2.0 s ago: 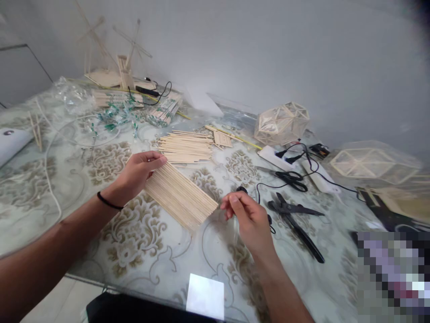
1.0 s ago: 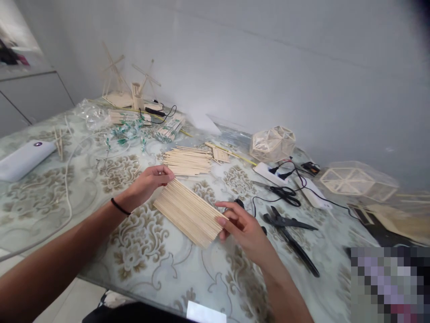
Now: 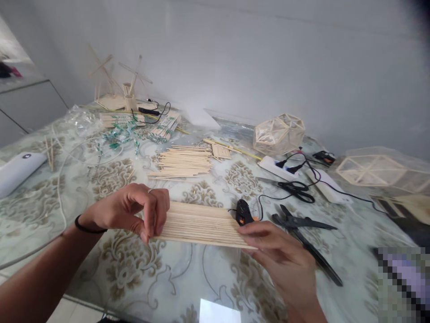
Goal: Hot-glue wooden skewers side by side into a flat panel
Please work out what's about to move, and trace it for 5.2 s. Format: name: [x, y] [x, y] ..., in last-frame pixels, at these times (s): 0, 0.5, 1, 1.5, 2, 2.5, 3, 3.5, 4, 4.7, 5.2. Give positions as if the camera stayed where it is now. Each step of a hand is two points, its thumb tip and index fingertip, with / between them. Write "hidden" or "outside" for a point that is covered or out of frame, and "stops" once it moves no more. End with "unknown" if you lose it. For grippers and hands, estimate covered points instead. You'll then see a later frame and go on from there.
flat panel of glued wooden skewers: [198, 224] [195, 231] [204, 226] [190, 236] [183, 247] [182, 244] [191, 235] [188, 233] [178, 247] [173, 253] [174, 254]
left hand: [152, 238]/[145, 241] [160, 210]/[148, 208] [153, 168]/[144, 166] [152, 172]/[146, 163] [164, 173]/[166, 177] [173, 214]/[151, 219] [168, 203]/[160, 212] [165, 205]/[159, 211] [159, 214]/[154, 213] [158, 225]/[158, 221] [160, 229]/[163, 221]
right hand: [243, 244]/[247, 244] [236, 237]/[242, 240] [245, 227]/[251, 234] [230, 231]/[233, 237] [218, 238]/[220, 240] [219, 237]/[220, 241] [227, 227]/[229, 233] [223, 228]/[226, 225] [213, 247]/[219, 243] [199, 281]/[200, 237] [208, 249]/[203, 240]

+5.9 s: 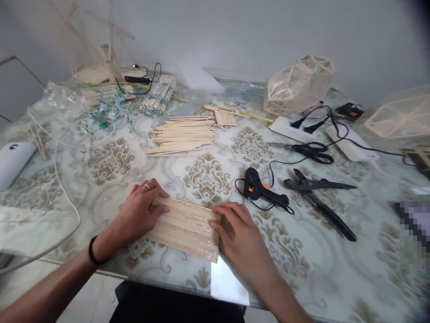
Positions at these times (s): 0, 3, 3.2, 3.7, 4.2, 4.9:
left hand: [164, 205]/[167, 201] [168, 206]/[174, 195] [168, 206]/[173, 198] [168, 207]/[168, 202] stops

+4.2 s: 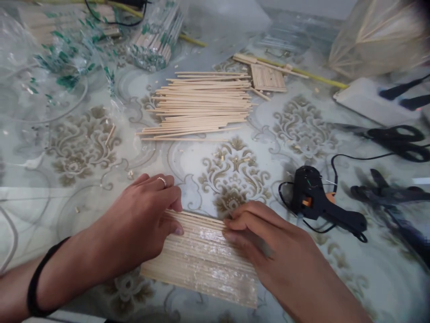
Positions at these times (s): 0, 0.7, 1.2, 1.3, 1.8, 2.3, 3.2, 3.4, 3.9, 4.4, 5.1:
flat panel of glued wooden skewers: [202, 257] [202, 254] [199, 257] [202, 256] [204, 256] [205, 255] [203, 250] [201, 244] [207, 244] stops
left hand: [171, 217]/[173, 218] [173, 217]/[174, 219] [172, 218]/[175, 218] [172, 219]/[173, 219] [171, 215]/[170, 218] [171, 215]/[171, 220] [172, 219]/[155, 210] [164, 209]/[152, 205] [184, 219]/[195, 208] [191, 223]/[201, 213] [183, 219]/[211, 213]
right hand: [236, 226]/[231, 238] [237, 229]/[224, 230] [236, 228]/[224, 230] [236, 230]/[223, 231] [245, 231]/[235, 233] [242, 226]/[236, 235] [245, 232]/[235, 233] [250, 229]/[237, 232] [250, 228]/[228, 226] [247, 231]/[229, 230] [246, 230]/[239, 237]

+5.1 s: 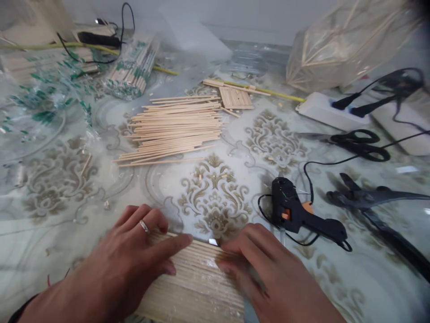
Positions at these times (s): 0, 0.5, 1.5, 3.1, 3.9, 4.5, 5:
right hand: [229, 254]/[222, 263] [227, 253]/[221, 260] [228, 258]/[214, 258] [234, 269]/[199, 250] [237, 271]/[198, 248] [238, 271]/[198, 248] [241, 277]/[199, 249]

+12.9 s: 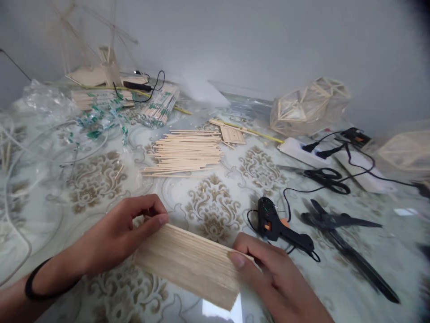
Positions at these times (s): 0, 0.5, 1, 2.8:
flat panel of glued wooden skewers: [189, 262] [177, 260] [178, 257] [198, 255]
left hand: [168, 217]/[161, 229] [157, 199]/[136, 221] [154, 191]/[139, 211] [187, 223]/[182, 236]
right hand: [234, 247]/[248, 279] [246, 250]/[249, 286] [235, 241]/[248, 271] [218, 243]/[220, 266]

